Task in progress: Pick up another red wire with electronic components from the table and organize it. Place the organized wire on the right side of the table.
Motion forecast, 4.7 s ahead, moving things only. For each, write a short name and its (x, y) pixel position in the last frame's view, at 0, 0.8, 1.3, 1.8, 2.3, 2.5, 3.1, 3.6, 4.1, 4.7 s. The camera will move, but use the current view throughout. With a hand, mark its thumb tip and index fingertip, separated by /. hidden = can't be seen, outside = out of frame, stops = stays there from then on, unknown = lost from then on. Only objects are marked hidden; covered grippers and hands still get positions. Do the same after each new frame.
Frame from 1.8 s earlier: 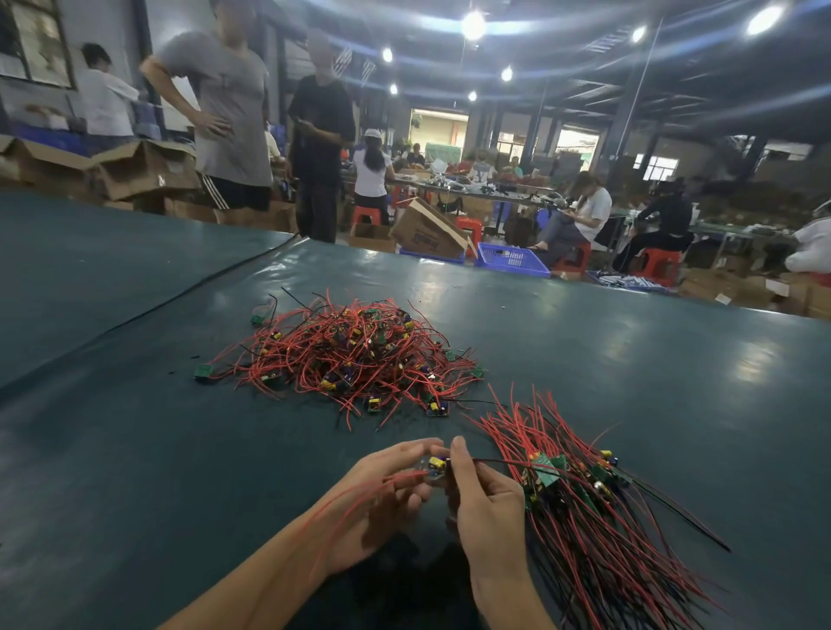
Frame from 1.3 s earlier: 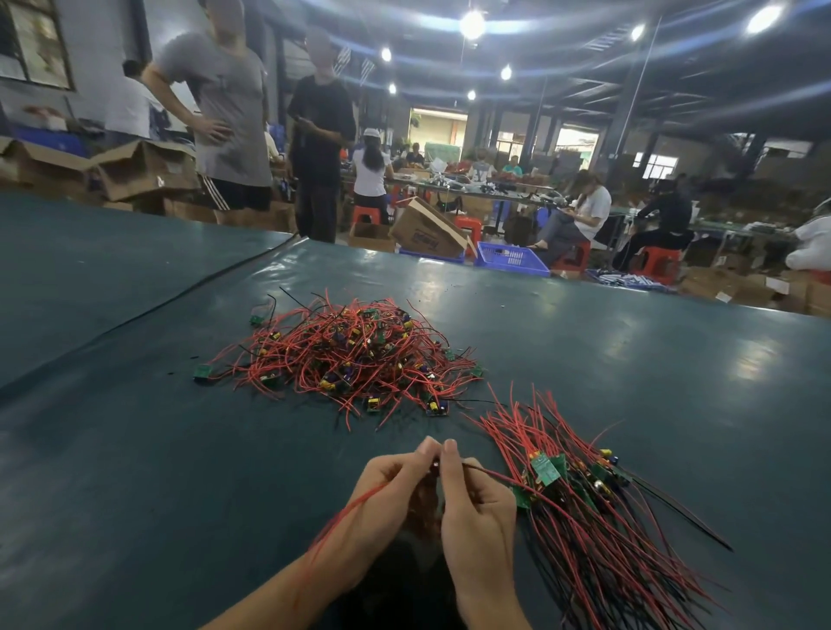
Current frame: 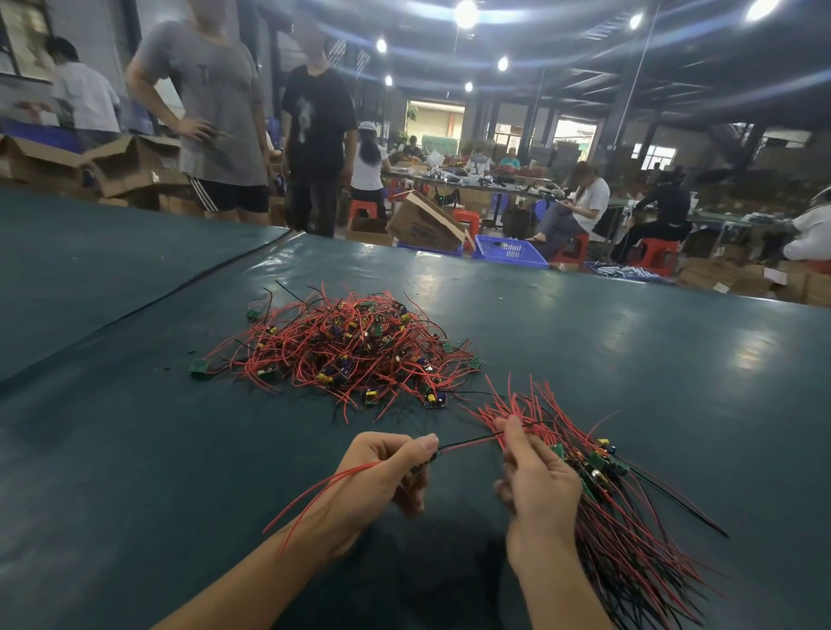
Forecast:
small circuit board with red and black wires: (426, 456) (453, 452) (513, 451) hidden hidden hidden hidden (498, 487) stops
small circuit board with red and black wires: (326, 377) (326, 377) (326, 377) (326, 377) (330, 382) (331, 383) (348, 397) (416, 409) (456, 434) (464, 434)
left hand: (445, 434)/(425, 485) (456, 495)/(465, 468) (438, 478)/(449, 479) (404, 441)/(413, 432) (349, 394)/(343, 361) (343, 389)/(326, 357) (379, 396)/(353, 366) (406, 410)/(407, 396) (439, 432)/(438, 424) (448, 440)/(457, 426)
right hand: (505, 417)/(491, 423) (431, 436)/(423, 469) (486, 424)/(496, 437) (448, 446)/(456, 432) (439, 454)/(437, 448) (440, 454)/(438, 448) (431, 452)/(430, 446) (406, 446)/(388, 461) (475, 417)/(461, 411) (486, 420)/(471, 415)

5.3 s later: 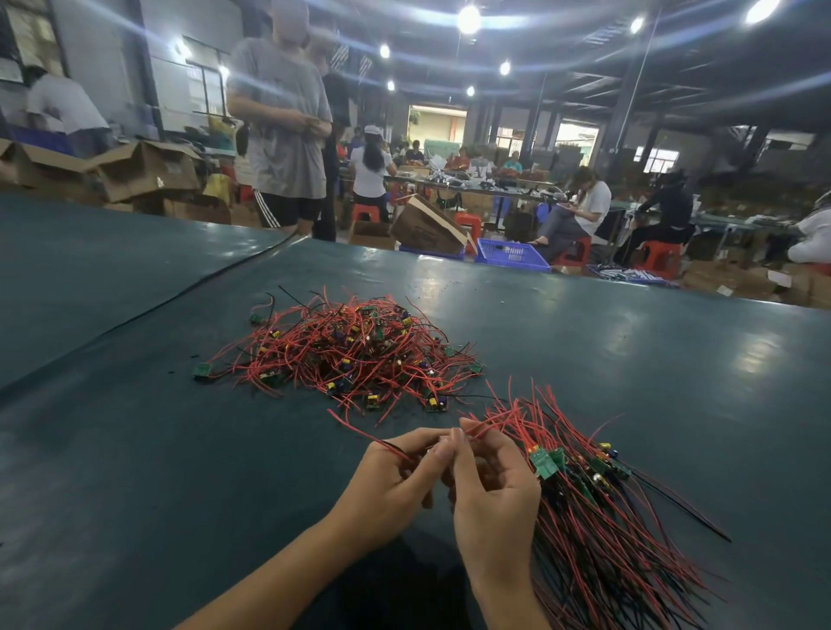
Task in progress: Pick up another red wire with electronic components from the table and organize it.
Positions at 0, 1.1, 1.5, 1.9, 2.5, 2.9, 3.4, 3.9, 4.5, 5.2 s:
small circuit board with red and black wires: (448, 448) (447, 457) (444, 454) (449, 466) (439, 462) (418, 471) (424, 478) (429, 475) (408, 410) (434, 438)
left hand: (454, 443)/(470, 436) (445, 435)/(453, 467) (449, 435)/(460, 477) (457, 445)/(447, 492) (447, 441)/(436, 485) (449, 428)/(459, 464) (455, 452)/(456, 487) (445, 451)/(449, 476) (415, 409)/(414, 414) (441, 423)/(442, 456)
right hand: (456, 432)/(453, 429) (521, 415)/(509, 425) (451, 428)/(423, 438) (483, 421)/(456, 428) (501, 420)/(480, 430) (503, 421)/(482, 432) (516, 417)/(493, 428) (437, 435)/(423, 455) (444, 435)/(435, 467) (447, 429)/(421, 447)

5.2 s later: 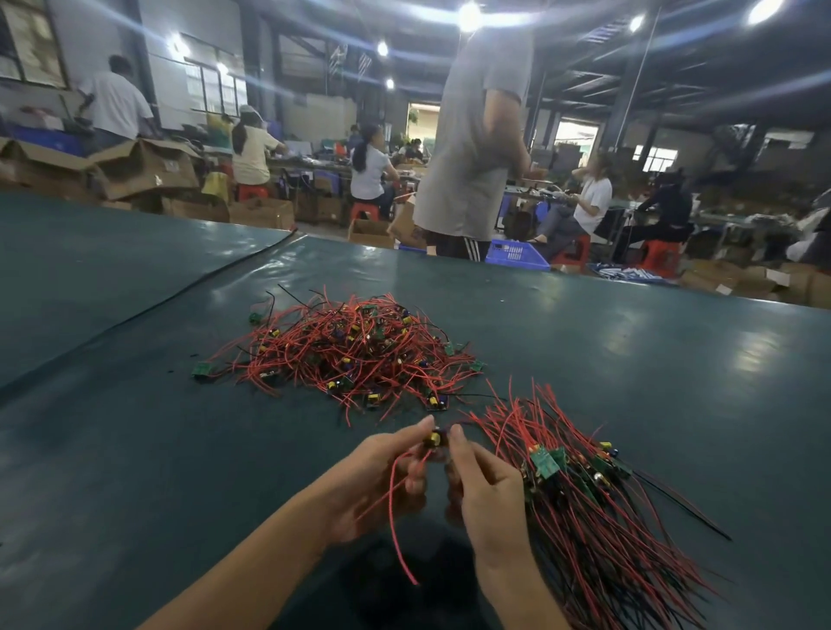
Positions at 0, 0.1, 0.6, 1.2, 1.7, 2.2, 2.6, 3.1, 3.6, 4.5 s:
small circuit board with red and black wires: (436, 438) (443, 448) (461, 427) (425, 448) (416, 451) (392, 418) (437, 448) (430, 458) (437, 459) (501, 453)
left hand: (442, 423)/(443, 456) (449, 432)/(444, 472) (477, 467)/(469, 500) (443, 437)/(424, 481) (447, 451)/(419, 491) (414, 402)/(412, 449) (446, 436)/(454, 475) (456, 451)/(433, 492) (435, 414)/(449, 490) (398, 390)/(384, 445)
right hand: (449, 428)/(422, 447) (452, 429)/(425, 436) (480, 427)/(460, 420) (498, 419)/(479, 417) (521, 425)/(513, 407) (572, 425)/(539, 415) (446, 429)/(420, 440) (549, 424)/(525, 421) (455, 431)/(424, 474) (496, 427)/(482, 478)

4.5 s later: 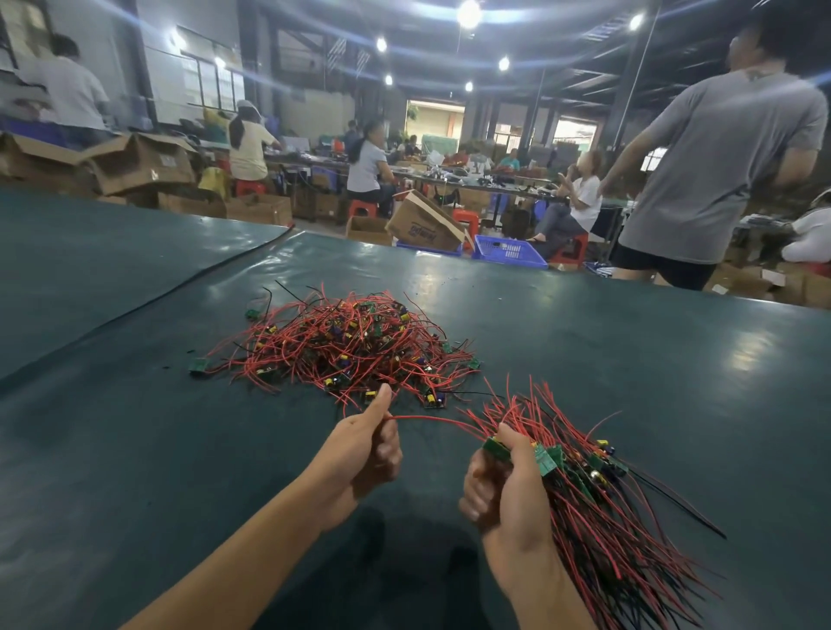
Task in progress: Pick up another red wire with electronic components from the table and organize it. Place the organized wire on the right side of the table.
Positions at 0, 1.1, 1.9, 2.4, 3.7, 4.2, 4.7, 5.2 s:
small circuit board with red and black wires: (499, 449) (543, 460) stops
small circuit board with red and black wires: (434, 399) (434, 399) (430, 413) (425, 422) (427, 428) (427, 423) (429, 432) (413, 415)
left hand: (395, 387)/(381, 441) (449, 431)/(454, 401) (436, 430)/(430, 418) (442, 420)/(438, 406) (431, 424)/(438, 441) (424, 419)/(431, 433) (442, 442)/(444, 445) (419, 417)/(422, 426)
right hand: (494, 424)/(480, 475) (485, 424)/(470, 431) (479, 427)/(465, 430) (475, 427)/(459, 433) (471, 425)/(453, 419) (517, 418)/(499, 415) (447, 427)/(424, 440) (535, 417)/(513, 416)

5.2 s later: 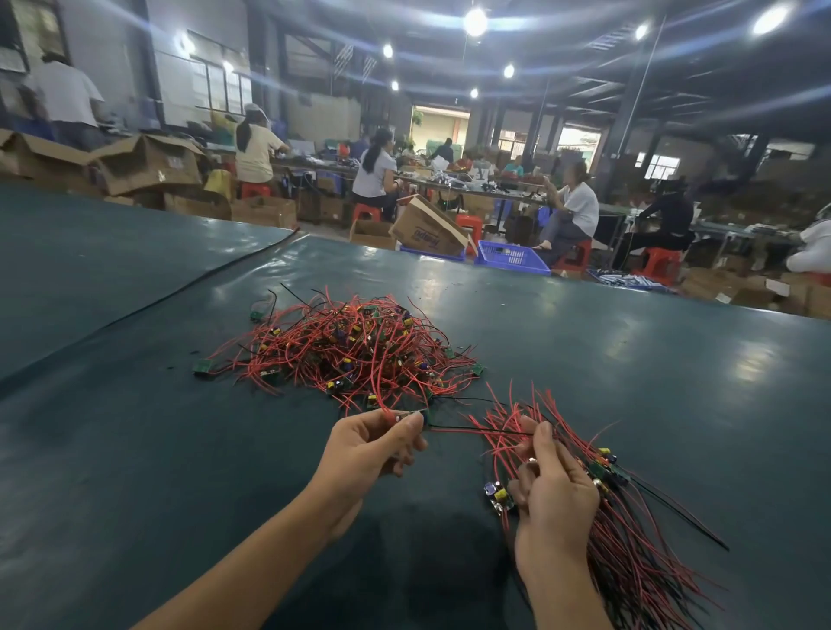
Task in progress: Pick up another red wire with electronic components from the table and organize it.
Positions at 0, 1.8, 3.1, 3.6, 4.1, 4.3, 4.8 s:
small circuit board with red and black wires: (417, 420) (421, 439) (426, 442) (438, 450) (432, 445) (422, 443) (471, 446)
left hand: (422, 421)/(424, 431) (442, 430)/(442, 470) (429, 425)/(425, 479) (441, 439)/(462, 474) (434, 431)/(426, 485) (430, 422)/(411, 480) (412, 411)/(435, 493)
right hand: (538, 424)/(515, 422) (475, 429)/(453, 433) (536, 424)/(506, 425) (456, 430)/(429, 437) (538, 421)/(514, 421) (491, 423)/(460, 455) (496, 426)/(466, 478)

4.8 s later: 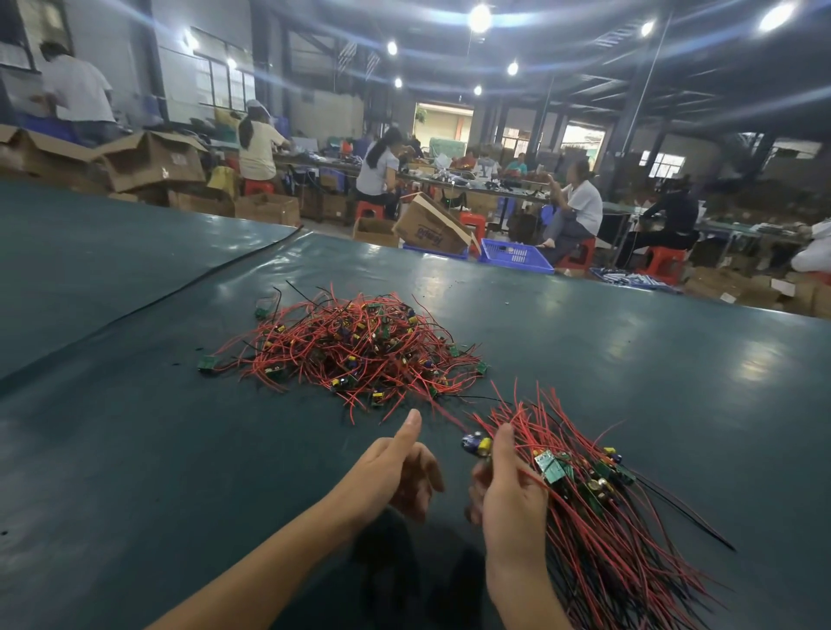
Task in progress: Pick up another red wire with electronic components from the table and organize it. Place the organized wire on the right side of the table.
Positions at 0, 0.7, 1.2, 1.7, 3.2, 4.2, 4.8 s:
small circuit board with red and black wires: (478, 444) (577, 474) (593, 483) stops
small circuit board with red and black wires: hidden hidden hidden (352, 363) (446, 466) (429, 462) (437, 447)
left hand: (418, 408)/(441, 491) (405, 411)/(415, 463) (391, 416)/(382, 394) (366, 385)/(347, 349) (454, 448)/(446, 453) (448, 445)/(445, 474) (453, 455)/(456, 455)
right hand: (503, 424)/(473, 476) (607, 450)/(575, 431) (559, 433)/(531, 422) (548, 431)/(520, 427) (457, 440)/(434, 455) (471, 437)/(459, 452) (523, 429)/(504, 421)

